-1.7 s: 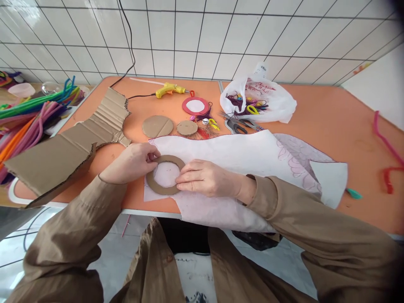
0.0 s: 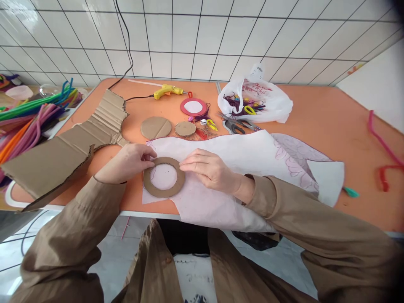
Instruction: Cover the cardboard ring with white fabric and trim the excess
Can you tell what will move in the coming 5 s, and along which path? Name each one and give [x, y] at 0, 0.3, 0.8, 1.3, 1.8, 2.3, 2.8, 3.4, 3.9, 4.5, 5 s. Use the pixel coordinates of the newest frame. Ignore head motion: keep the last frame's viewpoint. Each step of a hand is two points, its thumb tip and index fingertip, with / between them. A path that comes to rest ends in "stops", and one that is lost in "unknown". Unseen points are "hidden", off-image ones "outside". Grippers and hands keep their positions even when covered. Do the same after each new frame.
left hand: [152, 162]/[155, 160] [157, 163]/[155, 160] [157, 161]/[151, 163] [156, 157]/[146, 162] [157, 167]/[145, 167] [156, 168]/[146, 168] [153, 159]/[148, 166] [150, 180]/[161, 178] [149, 206]/[155, 209] [147, 198]/[150, 204] [143, 197]/[145, 203]
right hand: [193, 166]/[180, 172] [189, 174]/[177, 180] [184, 186]/[172, 190] [184, 186]/[172, 190] [184, 186]/[171, 190] [183, 185]/[171, 191] [182, 181]/[171, 189] [191, 163]/[175, 164] [185, 178]/[174, 181] [185, 175]/[172, 178] [184, 178]/[173, 182]

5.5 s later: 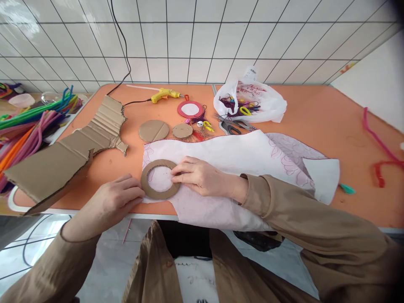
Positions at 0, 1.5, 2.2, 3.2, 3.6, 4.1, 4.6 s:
white fabric with pink floral print: [238, 165] [238, 168] [238, 168] [232, 180] [234, 171] [234, 164] [234, 164]
left hand: [141, 195]/[144, 202] [137, 165]/[141, 164] [142, 160]/[147, 162] [167, 188]/[161, 177] [169, 190]/[163, 176] stops
right hand: [181, 179]/[172, 183] [180, 178]/[171, 183] [181, 177]/[171, 181] [202, 229]/[198, 228] [201, 196]/[204, 200] [198, 179]/[193, 168] [201, 185]/[191, 185]

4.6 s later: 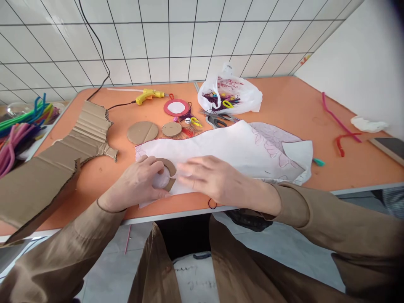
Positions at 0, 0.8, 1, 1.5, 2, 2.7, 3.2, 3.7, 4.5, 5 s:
purple craft knife: [227, 117] [227, 117] [227, 117] [227, 117] [227, 117] [227, 117] [223, 114] [220, 112] [227, 111] [227, 111]
left hand: [167, 190]/[159, 179] [173, 195]/[159, 178] [172, 196]/[158, 178] [167, 194]/[160, 178] [166, 193]/[160, 179] [145, 182]/[156, 183] [136, 187]/[155, 189] [150, 203]/[160, 199] [150, 202]/[159, 199] [150, 198]/[161, 199]
right hand: [196, 180]/[187, 181] [192, 190]/[187, 186] [192, 194]/[185, 187] [188, 184]/[179, 185] [187, 200]/[176, 195] [186, 177]/[173, 173] [222, 114]/[229, 119] [218, 118]/[221, 117] [234, 116]/[230, 114] [235, 120]/[235, 117]

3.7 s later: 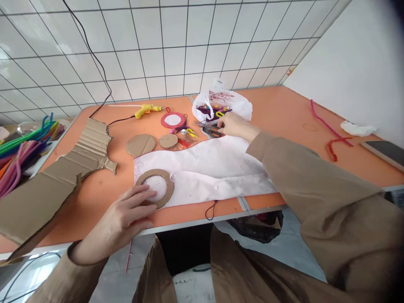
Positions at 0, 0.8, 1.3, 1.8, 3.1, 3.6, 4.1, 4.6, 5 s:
black-handled scissors: [211, 132] [211, 132] [211, 132] [211, 132] [224, 120] [223, 178] [210, 176] [158, 207] [158, 211]
purple craft knife: [215, 123] [221, 122] [221, 121] [222, 121] hidden [252, 132] stops
left hand: [148, 214]/[158, 210] [148, 214]/[157, 210] [148, 210]/[159, 211] [147, 207]/[159, 210] [148, 208]/[160, 210] [129, 185]/[139, 183] [130, 190]/[140, 172] [129, 187]/[137, 170] [126, 190]/[140, 174]
right hand: [213, 129]/[216, 127] [228, 127]/[224, 125] [229, 130]/[229, 127] [226, 127]/[225, 124] [230, 127]/[226, 122] [227, 187]/[207, 171] [221, 188]/[205, 174] [173, 213]/[156, 201] [170, 215]/[153, 202]

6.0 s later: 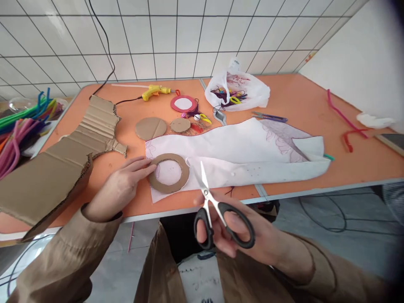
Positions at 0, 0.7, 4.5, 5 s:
black-handled scissors: [211, 202] [238, 149] [199, 146] [197, 144]
left hand: [133, 173]/[156, 166] [175, 160]/[179, 151] unknown
right hand: [226, 213]/[201, 208] [242, 156]/[224, 156] [193, 157]/[191, 148] [195, 153]/[197, 146]

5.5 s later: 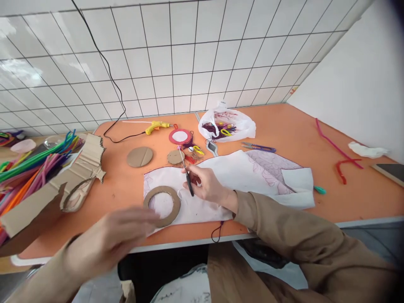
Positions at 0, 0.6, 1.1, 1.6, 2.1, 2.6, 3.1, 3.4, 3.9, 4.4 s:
cardboard ring: [162, 206] [162, 206] [162, 206] [162, 206] [162, 206] [162, 206] [162, 206] [162, 206] [157, 189] [157, 188]
white fabric with pink floral print: [229, 179] [230, 182] [225, 181] [216, 187] [209, 182] [206, 183] [203, 180] [207, 175] stops
black-handled scissors: [187, 173] [193, 169] [194, 189] [194, 149] [198, 145] [187, 154] [175, 154] [177, 157] [172, 183] [170, 184]
right hand: [183, 185]/[184, 178] [185, 178]/[189, 173] [186, 194]/[189, 193] [185, 153]/[189, 153] [191, 147]/[194, 146] [181, 157]/[182, 156] [171, 165]/[174, 158] [173, 164]/[176, 162] [171, 201]/[168, 190] [169, 200]/[166, 191]

